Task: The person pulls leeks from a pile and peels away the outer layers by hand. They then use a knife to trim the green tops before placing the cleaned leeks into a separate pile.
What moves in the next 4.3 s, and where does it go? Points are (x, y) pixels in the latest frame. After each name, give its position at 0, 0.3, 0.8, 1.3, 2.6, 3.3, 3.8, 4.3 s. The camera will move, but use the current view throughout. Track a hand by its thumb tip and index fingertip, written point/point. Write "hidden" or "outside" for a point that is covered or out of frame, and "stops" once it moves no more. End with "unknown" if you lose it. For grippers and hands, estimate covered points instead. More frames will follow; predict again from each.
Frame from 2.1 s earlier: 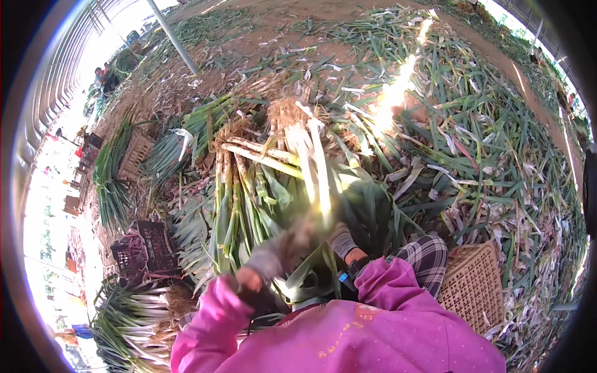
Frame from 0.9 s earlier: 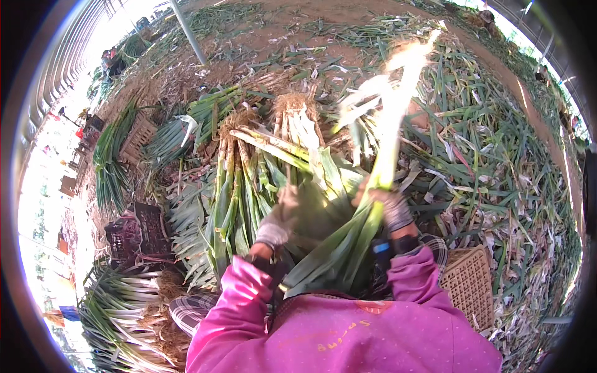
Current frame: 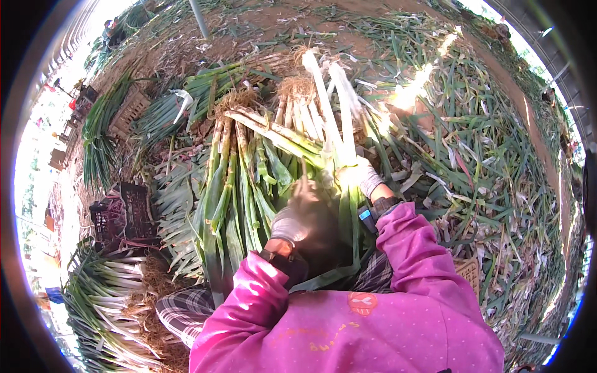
pair of white-stemmed leeks: (343, 145) (331, 140) (323, 143) (327, 144) (339, 139) (316, 192) (290, 215) (276, 230)
brown peeling tool with hose: (303, 194) (284, 166) (249, 138) (246, 138) hidden (284, 227) stops
left hand: (322, 209)/(303, 192) (296, 186)/(275, 179) (259, 152)/(257, 140) (255, 151)/(248, 142) (296, 109)/(295, 108) (106, 166)/(106, 166) (103, 194)/(96, 183) (248, 283)/(288, 254)
right hand: (338, 168)/(337, 165) (327, 170)/(330, 165) (322, 170)/(329, 162) (333, 170)/(339, 161) (337, 173)/(334, 163) (334, 237)/(327, 226) (322, 254)/(319, 234) (317, 266)/(310, 246)

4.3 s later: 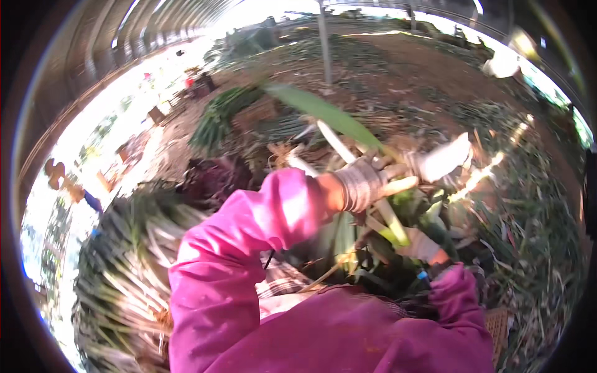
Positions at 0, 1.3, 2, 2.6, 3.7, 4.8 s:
thick leek with short green top: hidden (396, 178) (389, 193) (391, 196) (143, 150) (247, 245)
left hand: (376, 207)/(417, 176) (226, 203)/(223, 192) (345, 215)/(341, 188) (356, 193)/(370, 185) (113, 211)/(105, 208) (223, 258)/(220, 252)
right hand: (397, 249)/(397, 236) (429, 206)/(431, 205) (405, 216)/(408, 208) (428, 204)/(426, 202) (413, 191)/(419, 183) (301, 230)/(302, 226)

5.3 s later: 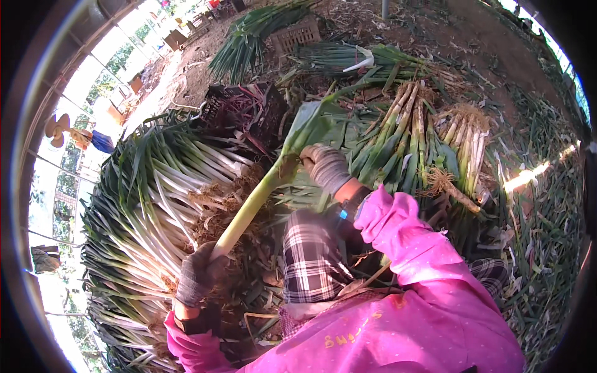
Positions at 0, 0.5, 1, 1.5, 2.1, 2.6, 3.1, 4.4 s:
thick leek with short green top: (266, 186) (253, 180) (221, 183) (128, 213) hidden hidden hidden hidden
small bunch of leeks: (466, 201) (466, 201) (466, 201) (466, 201) (466, 201) (470, 204) (463, 175) (482, 201)
brown peeling tool with hose: (441, 217) (441, 217) (441, 217) (441, 217) (441, 217) (441, 217) (417, 212) (456, 223)
left hand: (224, 257)/(223, 245) (220, 267)/(220, 250) (212, 277)/(210, 258) (150, 248)/(149, 243) (378, 216)/(389, 198) (417, 233)/(418, 202) (400, 245)/(387, 210) (435, 247)/(435, 220)
right hand: (307, 157)/(308, 152) (301, 136)/(295, 131) (264, 157)/(258, 152) (518, 139)/(512, 132) (506, 202)/(503, 204) (468, 211)/(473, 207) (430, 190)/(446, 179) (447, 225)/(456, 217)

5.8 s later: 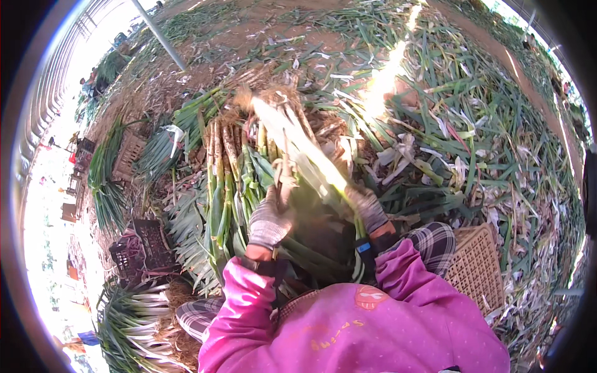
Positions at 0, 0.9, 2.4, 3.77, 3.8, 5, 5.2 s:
small bunch of leeks: (322, 168) (339, 179) (342, 176) (336, 168) (336, 168) (323, 178) (328, 179)
brown peeling tool with hose: (284, 182) (322, 231) (298, 180) (310, 186) (310, 185) (279, 152) (280, 143)
left hand: (290, 208)/(271, 185) (318, 254)/(311, 234) (300, 201)/(294, 181) (304, 211)/(294, 193) (304, 207)/(294, 190) (287, 167)/(274, 152) (287, 156)/(278, 134)
right hand: (349, 186)/(345, 186) (332, 201)/(343, 191) (329, 201)/(336, 197) (332, 197)/(337, 194) (331, 197)/(336, 194) (321, 205)/(326, 202) (324, 210)/(329, 204)

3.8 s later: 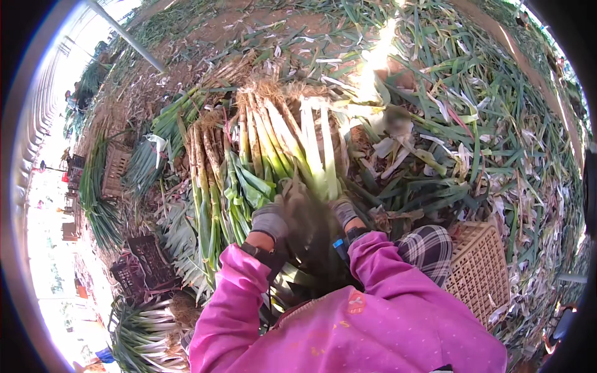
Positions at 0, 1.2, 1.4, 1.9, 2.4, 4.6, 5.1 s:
small bunch of leeks: (325, 170) (312, 177) (318, 178) (320, 179) (335, 186) (277, 233) (256, 233)
brown peeling tool with hose: (297, 194) (259, 160) (259, 149) (269, 164) (282, 192) hidden (287, 274)
left hand: (293, 220)/(280, 200) (269, 175)/(254, 160) (268, 163)/(256, 140) (274, 179)/(258, 171) (291, 226)/(273, 195) (294, 247)/(293, 237) (233, 232)/(222, 203)
right hand: (322, 201)/(328, 195) (314, 206)/(319, 201) (318, 211)/(322, 203) (323, 211)/(328, 205) (337, 219)/(341, 211) (415, 55)/(435, 52) unknown

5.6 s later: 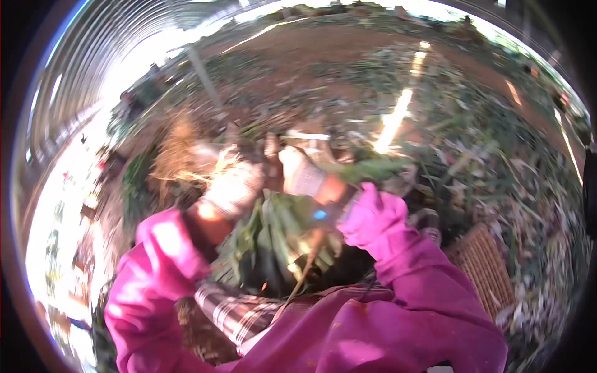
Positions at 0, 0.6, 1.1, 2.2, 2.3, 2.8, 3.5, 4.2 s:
small bunch of leeks: (280, 166) (95, 260) hidden hidden hidden hidden hidden hidden
brown peeling tool with hose: (317, 238) (317, 238) (317, 238) (326, 210) (324, 207) (312, 174) (318, 170) (321, 184)
left hand: (276, 153)/(272, 139) (101, 313)/(90, 307) (143, 313)/(133, 308) (324, 235)/(317, 222) (322, 233)/(315, 221) (317, 192)/(318, 181) (319, 189)/(316, 177) (321, 204)/(316, 194)
right hand: (272, 169)/(271, 166) (289, 156)/(289, 122) (346, 176)/(349, 171) (341, 204)/(342, 195) (333, 207)/(333, 202) (330, 205)/(333, 202) (345, 236)/(345, 237) (340, 217)/(343, 216)

